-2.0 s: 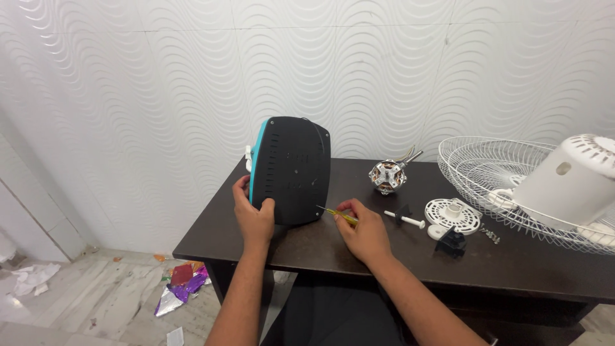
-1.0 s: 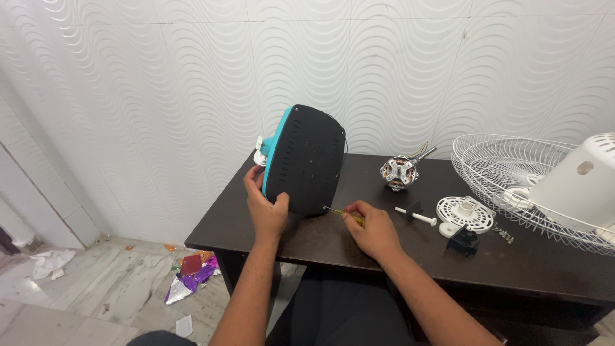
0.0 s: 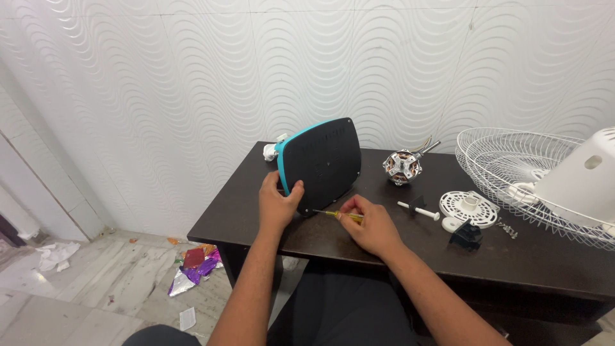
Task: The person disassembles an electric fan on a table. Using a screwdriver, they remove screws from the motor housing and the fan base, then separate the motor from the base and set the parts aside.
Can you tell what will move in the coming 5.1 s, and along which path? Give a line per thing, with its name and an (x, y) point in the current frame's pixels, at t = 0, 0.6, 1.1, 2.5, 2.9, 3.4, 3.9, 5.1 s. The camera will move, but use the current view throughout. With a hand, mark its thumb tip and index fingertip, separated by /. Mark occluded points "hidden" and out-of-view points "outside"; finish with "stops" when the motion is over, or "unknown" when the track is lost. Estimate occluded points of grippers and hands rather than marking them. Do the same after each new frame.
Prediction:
left hand: (300, 182)/(289, 174) (313, 192)/(300, 180) stops
right hand: (338, 214)/(345, 211) (339, 218)/(343, 217) (339, 218)/(344, 221) (333, 224)/(327, 211) (334, 223)/(330, 214) (337, 211)/(339, 209) (338, 213)/(342, 214) (338, 210)/(339, 204)

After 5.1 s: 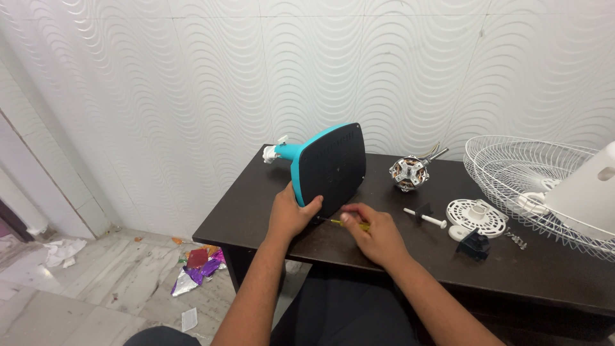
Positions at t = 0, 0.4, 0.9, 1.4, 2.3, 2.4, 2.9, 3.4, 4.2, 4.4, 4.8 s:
yellow screwdriver: (344, 223) (347, 225) (347, 226) (347, 227) (347, 225) (343, 237) (331, 238) stops
left hand: (321, 199)/(309, 186) (320, 199)/(309, 186) (321, 200)/(308, 185) (320, 201)/(309, 186) (320, 201)/(307, 186) (320, 201)/(307, 186) (326, 207)/(313, 190) (335, 214)/(323, 193) stops
right hand: (344, 218)/(346, 212) (340, 228)/(342, 214) (342, 231)/(342, 223) (341, 234)/(341, 223) (351, 221)/(352, 217) (343, 230)/(344, 226) (332, 236)/(338, 231) (336, 229)/(343, 227) stops

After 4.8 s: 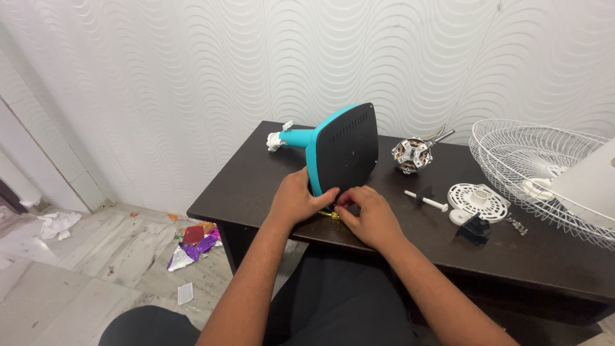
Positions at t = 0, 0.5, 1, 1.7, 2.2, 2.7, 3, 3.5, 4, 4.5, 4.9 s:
left hand: (337, 191)/(324, 173) (337, 192)/(323, 175) (336, 191)/(323, 175) (337, 192)/(323, 174) (337, 193)/(324, 177) (337, 193)/(323, 177) (337, 192)/(323, 177) (336, 192)/(324, 176) (336, 193)/(324, 177) (335, 192)/(323, 175) (323, 181)/(304, 158)

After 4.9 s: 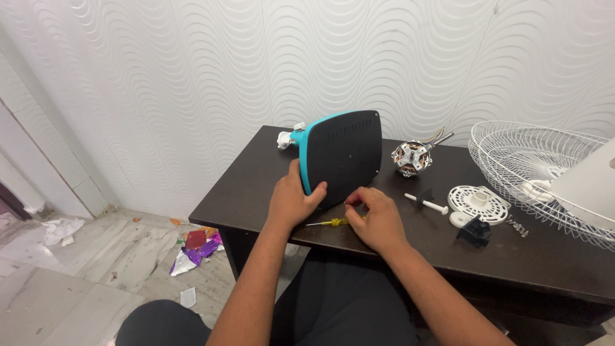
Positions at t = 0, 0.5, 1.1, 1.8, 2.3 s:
teal fan base with black bottom plate: (338, 157) (324, 152) (317, 152) stops
left hand: (324, 184)/(305, 162) (297, 171)/(269, 154) (287, 170)/(261, 158) stops
right hand: (347, 206)/(350, 203) (362, 195)/(354, 195) (356, 193)/(355, 198) (345, 211)/(342, 193) (340, 214)/(343, 209)

